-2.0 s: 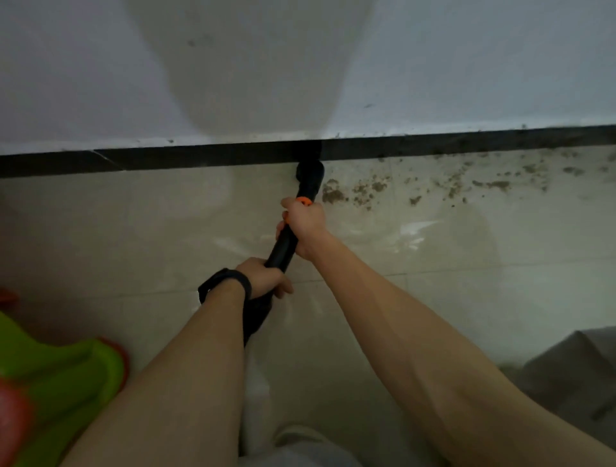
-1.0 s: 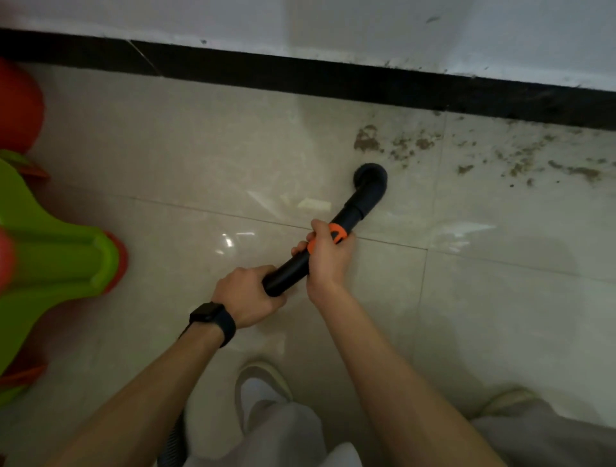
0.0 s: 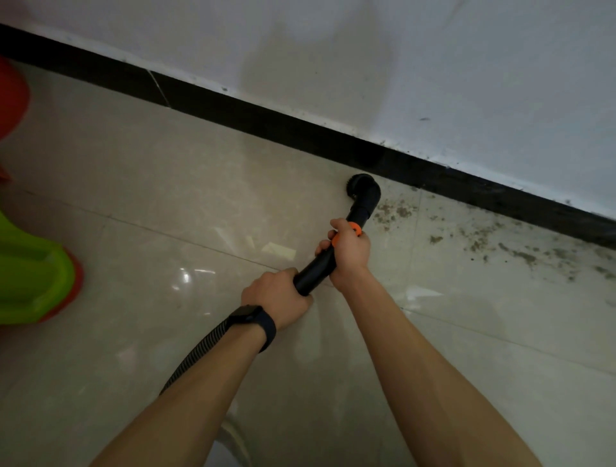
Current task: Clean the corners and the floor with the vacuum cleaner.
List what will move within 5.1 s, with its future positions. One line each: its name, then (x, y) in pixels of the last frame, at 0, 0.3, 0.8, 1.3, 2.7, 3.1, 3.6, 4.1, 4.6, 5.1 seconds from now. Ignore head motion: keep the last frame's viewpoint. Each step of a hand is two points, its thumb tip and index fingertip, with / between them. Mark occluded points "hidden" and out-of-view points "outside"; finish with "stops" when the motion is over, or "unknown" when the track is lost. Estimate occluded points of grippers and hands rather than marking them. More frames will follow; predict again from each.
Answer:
black vacuum hose with orange ring and brush nozzle: (325, 261) (327, 245) (271, 260) (296, 301) (307, 240) (285, 266) (307, 337) (244, 334) (307, 318) (324, 293)
left hand: (304, 294)/(299, 288) (305, 273)/(297, 270) (256, 290)/(240, 292) (274, 328)/(257, 325) (288, 270)/(277, 270) (269, 294)/(255, 297) (285, 358)/(265, 351) (224, 367)/(204, 361) (283, 345)/(266, 342) (300, 321)/(286, 316)
right hand: (327, 227)/(336, 231) (329, 213)/(338, 216) (282, 219)/(292, 225) (315, 261)/(324, 268) (313, 204)/(323, 208) (300, 225)/(309, 231) (334, 298)/(342, 309) (276, 286)/(282, 301) (328, 276)/(336, 286) (338, 253)/(348, 261)

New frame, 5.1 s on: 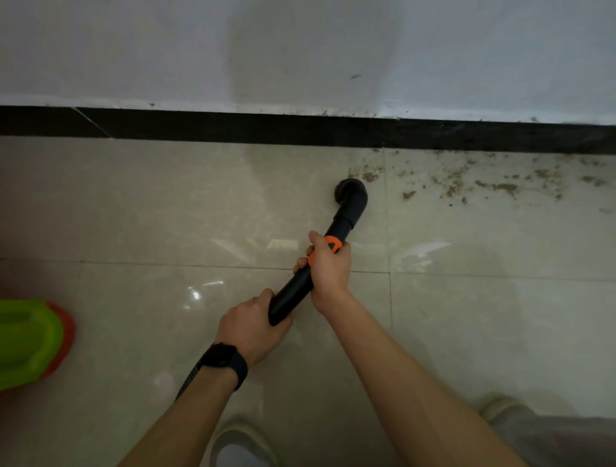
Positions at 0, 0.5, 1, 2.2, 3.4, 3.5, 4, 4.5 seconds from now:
black vacuum hose with orange ring and brush nozzle: (304, 279) (325, 237) (277, 252) (328, 253) (302, 250) (316, 266) (348, 295) (358, 259)
left hand: (288, 313)/(273, 312) (308, 267)/(295, 267) (269, 282)/(255, 287) (311, 284)/(298, 285) (290, 276)/(277, 280) (300, 293)/(283, 295) (322, 322)/(307, 313) (334, 286)/(319, 283)
right hand: (308, 237)/(321, 242) (323, 199)/(334, 202) (282, 209)/(294, 215) (337, 213)/(347, 220) (312, 207)/(323, 214) (329, 225)/(339, 234) (364, 257)/(374, 265) (371, 221)/(380, 229)

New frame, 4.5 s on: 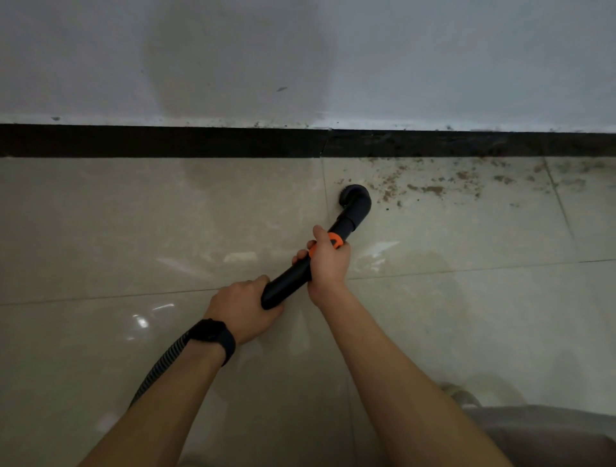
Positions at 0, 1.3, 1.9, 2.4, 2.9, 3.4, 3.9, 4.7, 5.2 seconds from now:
black vacuum hose with orange ring and brush nozzle: (302, 271) (281, 236) (279, 276) (315, 304) (325, 275) (329, 249) (336, 228) (314, 237) (367, 290)
left hand: (280, 301)/(263, 300) (268, 263)/(255, 268) (260, 304)/(241, 306) (288, 328)/(276, 318) (304, 302)/(290, 298) (310, 277)/(298, 273) (319, 254)/(308, 255) (303, 265)/(282, 268) (341, 318)/(327, 308)
right hand: (311, 232)/(321, 238) (285, 198)/(297, 202) (293, 233)/(301, 243) (341, 264)/(344, 275) (340, 235)/(348, 244) (338, 212)/(347, 218) (344, 193)/(352, 198) (314, 193)/(323, 212) (383, 251)/(389, 259)

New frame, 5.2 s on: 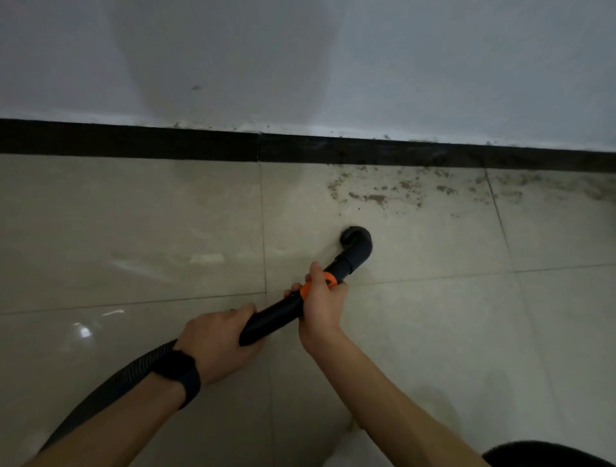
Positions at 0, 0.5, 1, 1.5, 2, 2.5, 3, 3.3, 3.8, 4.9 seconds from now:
black vacuum hose with orange ring and brush nozzle: (294, 305) (282, 292) (209, 323) (294, 296) (317, 284) (291, 269) (301, 240) (295, 231) (280, 264) (315, 242)
left hand: (263, 336)/(249, 325) (254, 325)/(239, 318) (185, 363)/(160, 367) (267, 329)/(250, 322) (290, 311)/(278, 298) (265, 300)/(248, 293) (275, 270)/(260, 263) (270, 260)/(255, 253) (255, 292)/(237, 286) (294, 269)/(278, 264)
right hand: (313, 264)/(320, 273) (295, 252)/(307, 260) (222, 270)/(238, 280) (303, 258)/(313, 263) (326, 252)/(335, 255) (298, 234)/(310, 239) (307, 208)/(316, 212) (300, 200)/(310, 202) (296, 227)/(303, 234) (329, 206)/(337, 215)

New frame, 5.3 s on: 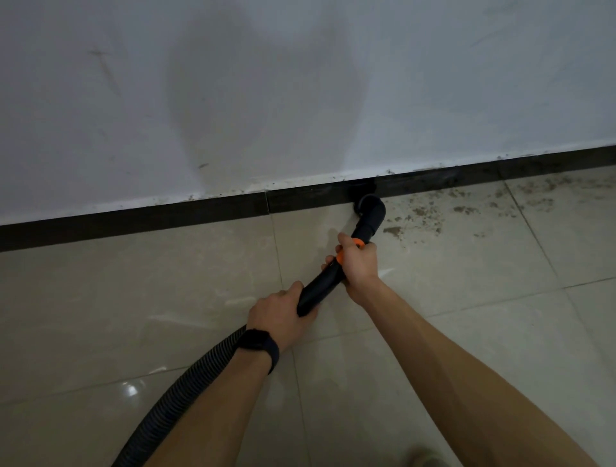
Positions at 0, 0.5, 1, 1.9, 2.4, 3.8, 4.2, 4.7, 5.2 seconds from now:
black vacuum hose with orange ring and brush nozzle: (333, 273) (252, 295) (318, 325) (357, 312) (353, 293) (290, 307) (356, 307) (388, 312) (377, 294)
left hand: (317, 303)/(298, 301) (239, 329)/(220, 333) (292, 356)/(274, 350) (333, 341)/(316, 332) (332, 321)/(315, 313) (276, 338)/(255, 342) (337, 340)/(320, 336) (365, 343)/(347, 334) (359, 324)/(340, 317)
right hand: (338, 236)/(348, 241) (260, 251)/(273, 257) (334, 285)/(338, 294) (367, 275)/(375, 282) (362, 255)/(369, 262) (308, 263)/(315, 272) (369, 269)/(374, 277) (397, 276)/(404, 283) (384, 257)/(390, 263)

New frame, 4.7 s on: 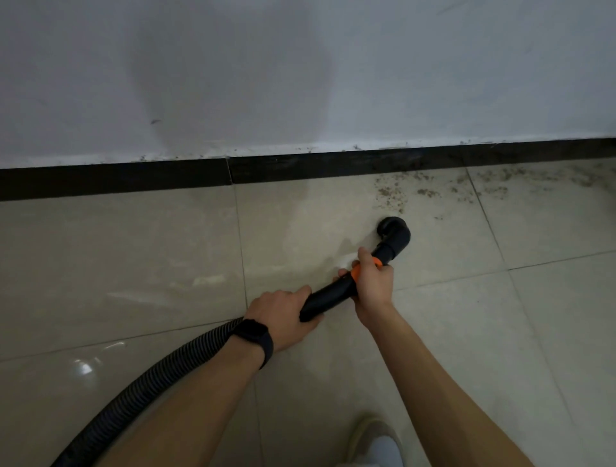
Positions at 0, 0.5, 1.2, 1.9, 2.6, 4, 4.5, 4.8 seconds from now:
black vacuum hose with orange ring and brush nozzle: (346, 285) (337, 267) (278, 251) (342, 299) (365, 278) (350, 232) (274, 262) (251, 269)
left hand: (322, 314)/(305, 305) (317, 295)/(299, 289) (265, 282)/(246, 285) (317, 323)/(301, 314) (342, 302)/(324, 293) (333, 258)/(316, 252) (259, 291)/(239, 294) (234, 301)/(212, 306)
right hand: (358, 251)/(364, 258) (346, 232)/(352, 238) (287, 212)/(296, 219) (360, 264)/(364, 272) (379, 244)/(384, 251) (357, 203)/(361, 207) (288, 220)/(295, 230) (264, 226)/(274, 236)

